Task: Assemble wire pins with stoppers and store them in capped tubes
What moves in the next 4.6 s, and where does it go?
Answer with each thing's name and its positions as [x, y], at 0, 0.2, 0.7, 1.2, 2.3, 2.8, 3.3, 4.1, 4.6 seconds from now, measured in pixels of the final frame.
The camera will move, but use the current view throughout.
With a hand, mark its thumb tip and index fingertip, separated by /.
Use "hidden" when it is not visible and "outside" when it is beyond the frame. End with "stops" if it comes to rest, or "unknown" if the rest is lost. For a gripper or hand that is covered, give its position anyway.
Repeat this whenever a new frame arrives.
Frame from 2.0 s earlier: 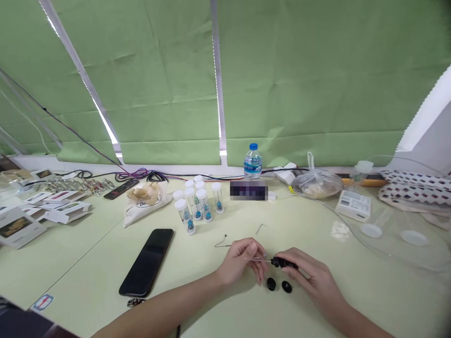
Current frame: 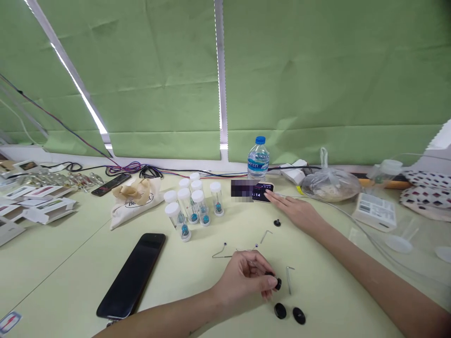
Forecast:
wire pin with black stopper body: [273, 280] [272, 279] [271, 276] [267, 267] [271, 273] [269, 272] [268, 272] [270, 277] [270, 276]
black round-headed stopper screw: [277, 223] [277, 223] [276, 222] hidden [287, 282] [284, 278] [284, 278] [286, 282] [285, 282]
left hand: [278, 282]/[269, 276] [277, 280]/[270, 275] [277, 280]/[270, 273] [272, 270]/[265, 265] [276, 281]/[271, 269] [274, 279]/[267, 269] [274, 281]/[265, 269] [277, 288]/[269, 276] [277, 287]/[268, 274]
right hand: [288, 206]/[268, 195] [285, 206]/[266, 196] [278, 226]/[274, 223] [292, 264]/[281, 262] [289, 283]/[286, 282] [292, 282]/[282, 273] [292, 282]/[285, 278] [290, 288]/[286, 283] [291, 287]/[283, 281]

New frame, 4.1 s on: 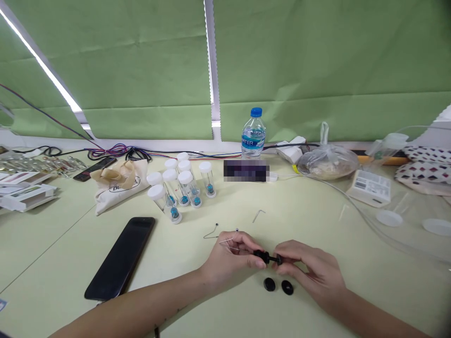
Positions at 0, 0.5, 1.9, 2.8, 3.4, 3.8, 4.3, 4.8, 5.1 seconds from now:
wire pin with black stopper body: [261, 255] [261, 255] [262, 256] [262, 259] [255, 244] [257, 247] [261, 254] stops
black round-headed stopper screw: [277, 259] [276, 259] [276, 260] [277, 264] [270, 248] [271, 250] [276, 258] stops
left hand: [268, 267]/[260, 254] [268, 265]/[259, 253] [267, 271]/[260, 254] [268, 274]/[261, 256] [259, 248]/[252, 243] [260, 251]/[253, 244] [266, 262]/[258, 252] [264, 260]/[257, 249] [264, 258]/[258, 249]
right hand: [281, 265]/[277, 260] [282, 264]/[274, 259] [284, 267]/[277, 266] [280, 265]/[275, 265] [301, 263]/[271, 246] [280, 256]/[272, 250] [281, 263]/[278, 267] [298, 270]/[274, 251] [283, 274]/[268, 254]

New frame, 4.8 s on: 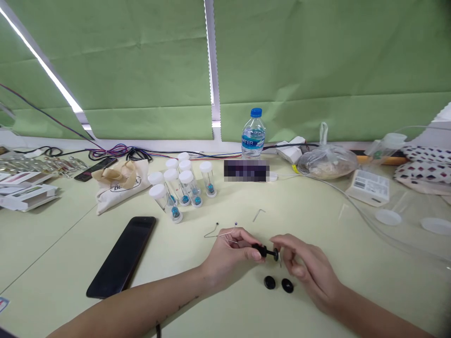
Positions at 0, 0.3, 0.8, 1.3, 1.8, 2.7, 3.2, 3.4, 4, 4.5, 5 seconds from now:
wire pin with black stopper body: [259, 250] [260, 250] [259, 249] [259, 249] [261, 252] [264, 257] stops
black round-headed stopper screw: [274, 253] [274, 256] [273, 255] [272, 254] [274, 255] [278, 261] stops
left hand: [264, 258]/[257, 248] [264, 256]/[258, 248] [264, 255]/[257, 248] [265, 256]/[258, 247] [265, 259]/[258, 248] [271, 266]/[264, 252] [266, 263]/[257, 254] stops
right hand: [298, 268]/[274, 249] [283, 272]/[268, 252] [278, 258]/[273, 259] [278, 262]/[274, 257] [278, 261]/[281, 270] [286, 266]/[286, 275] [277, 264]/[275, 266] [278, 263]/[275, 262] [277, 264]/[276, 266] [274, 270]/[276, 268] [275, 263]/[274, 263]

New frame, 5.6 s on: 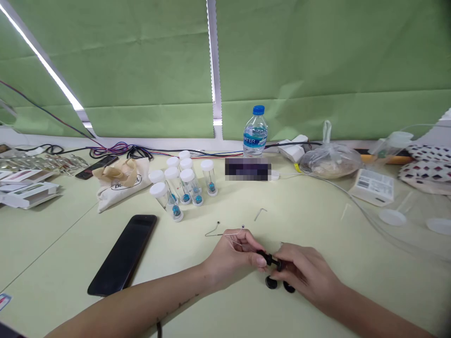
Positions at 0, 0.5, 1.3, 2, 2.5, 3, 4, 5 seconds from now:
right hand: [276, 266]/[278, 266] [276, 269]/[279, 269] [280, 260]/[274, 260] [280, 260]/[275, 261] [275, 266]/[277, 263] [281, 258]/[274, 259] [277, 268]/[281, 269] [278, 261]/[276, 264]

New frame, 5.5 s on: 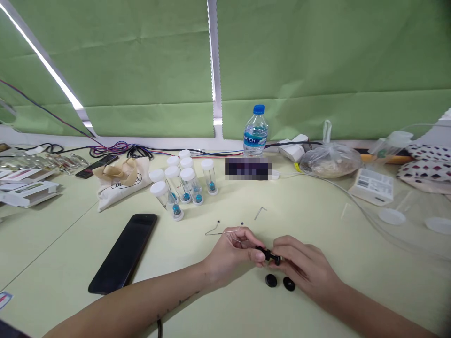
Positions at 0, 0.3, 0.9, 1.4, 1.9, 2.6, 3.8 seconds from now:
right hand: [279, 258]/[276, 263] [278, 268]/[283, 272] [275, 267]/[277, 268] [279, 269]/[278, 269] [277, 264]/[274, 258] [275, 264]/[273, 255] [278, 259]/[274, 259]

